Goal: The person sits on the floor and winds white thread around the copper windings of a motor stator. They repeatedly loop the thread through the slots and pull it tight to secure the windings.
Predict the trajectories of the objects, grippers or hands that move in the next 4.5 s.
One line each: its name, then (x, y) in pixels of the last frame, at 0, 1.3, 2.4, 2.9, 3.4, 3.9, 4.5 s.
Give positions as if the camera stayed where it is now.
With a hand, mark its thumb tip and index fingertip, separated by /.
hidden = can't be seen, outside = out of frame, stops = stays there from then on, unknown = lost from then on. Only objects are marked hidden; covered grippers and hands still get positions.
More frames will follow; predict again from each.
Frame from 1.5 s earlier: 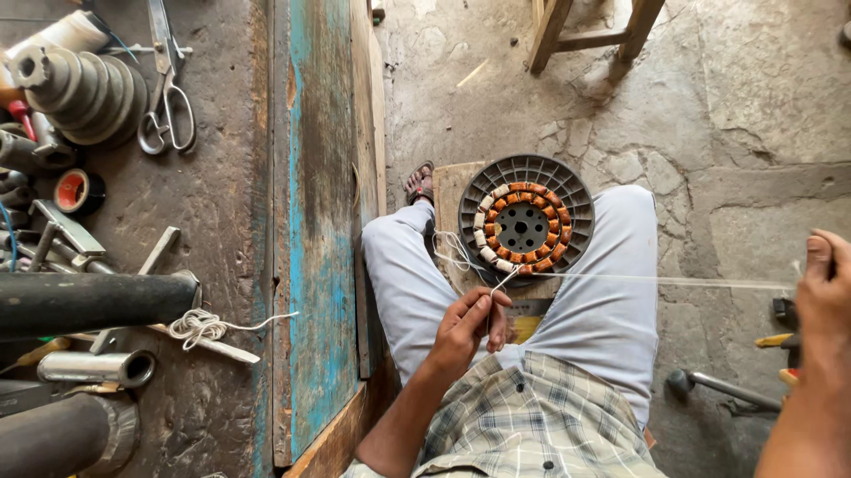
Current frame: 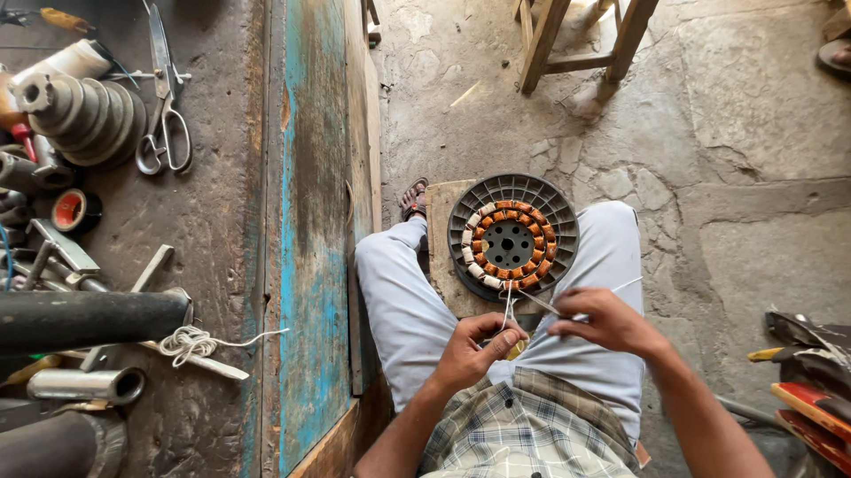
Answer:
white binding thread: (521, 297) (569, 276) (537, 263) (530, 297) (503, 247) (500, 240) (496, 237)
copper-wound motor stator on black spool: (508, 244) (508, 244) (515, 246) (525, 243) (528, 235) (523, 240) (521, 246)
left hand: (512, 337)/(519, 337) (499, 334)/(506, 333) (512, 301)/(499, 276) (522, 299)/(510, 275) (528, 295)/(516, 279) (523, 296)/(511, 287) (524, 306)/(523, 299)
right hand: (565, 313)/(562, 299) (675, 269)/(655, 268) (554, 314)/(553, 308) (513, 338)/(514, 333) (504, 249)/(512, 248) (501, 241)/(505, 242) (502, 242)/(505, 239)

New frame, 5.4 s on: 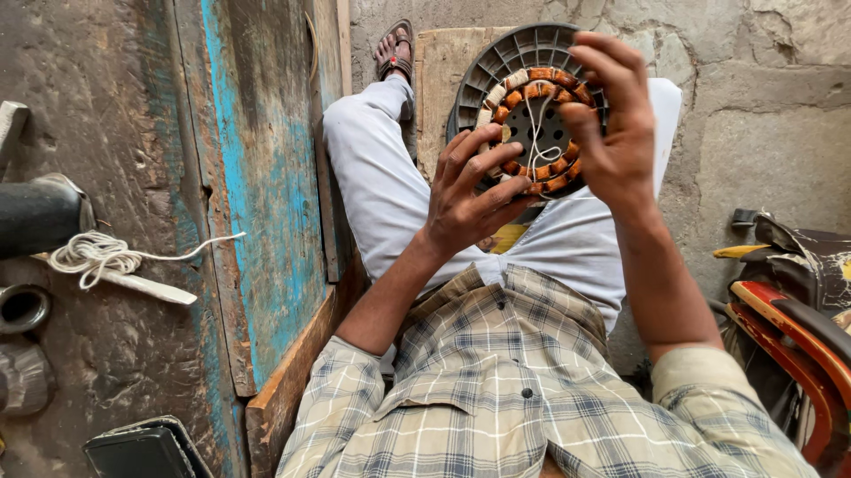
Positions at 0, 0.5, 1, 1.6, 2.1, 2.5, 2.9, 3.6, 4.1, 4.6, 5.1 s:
white binding thread: (535, 133) (575, 210) (584, 200) (620, 169) (527, 238) (538, 254) (538, 253) (520, 248) (533, 250) (529, 245) (508, 265)
left hand: (536, 199)/(526, 182) (535, 199)/(525, 184) (533, 197)/(522, 182) (522, 199)/(515, 182) (521, 201)/(514, 184) (521, 205)/(518, 197) (521, 208)/(515, 202) (519, 205)/(517, 194) (523, 206)/(514, 190) (523, 203)/(506, 187) (515, 193)/(516, 177)
right hand: (562, 109)/(575, 61) (666, 236)/(644, 233) (574, 206)/(592, 171) (553, 226)/(569, 211) (529, 254)/(527, 240) (545, 274)/(529, 267) (557, 264)/(539, 269) (532, 257)/(515, 263) (544, 261)/(531, 265) (542, 257)/(525, 260) (504, 284)/(511, 276)

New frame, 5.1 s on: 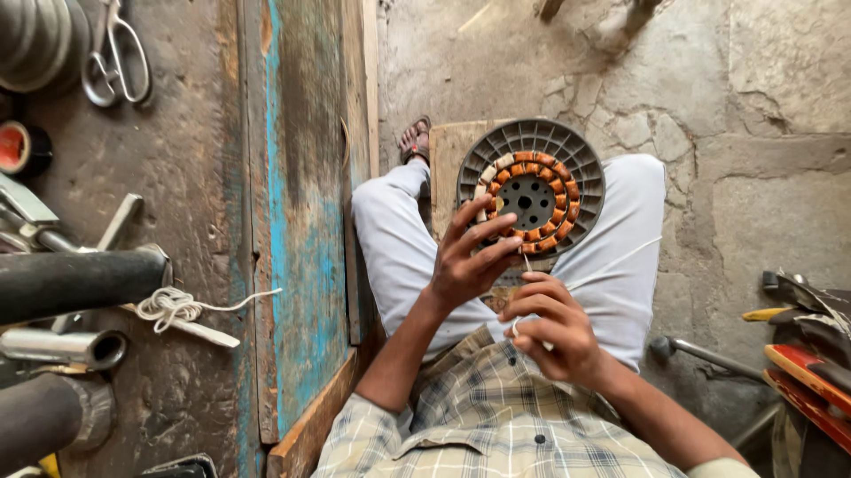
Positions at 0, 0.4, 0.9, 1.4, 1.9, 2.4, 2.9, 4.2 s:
white binding thread: (516, 323) (574, 320) (555, 288) (563, 260) (510, 249) (493, 259) (510, 286) (494, 262)
left hand: (521, 257)/(519, 243) (545, 319)/(542, 312) (521, 328)/(526, 283) (405, 238)/(381, 223) (377, 239)/(387, 235) (400, 248)/(409, 251) (483, 289)/(484, 283) (407, 248)/(419, 251)
right hand: (512, 340)/(519, 334) (656, 336)/(640, 345) (569, 326)/(572, 319) (606, 282)/(610, 275) (598, 269)/(602, 258) (550, 278)/(554, 267) (539, 298)/(539, 284) (566, 278)/(570, 266)

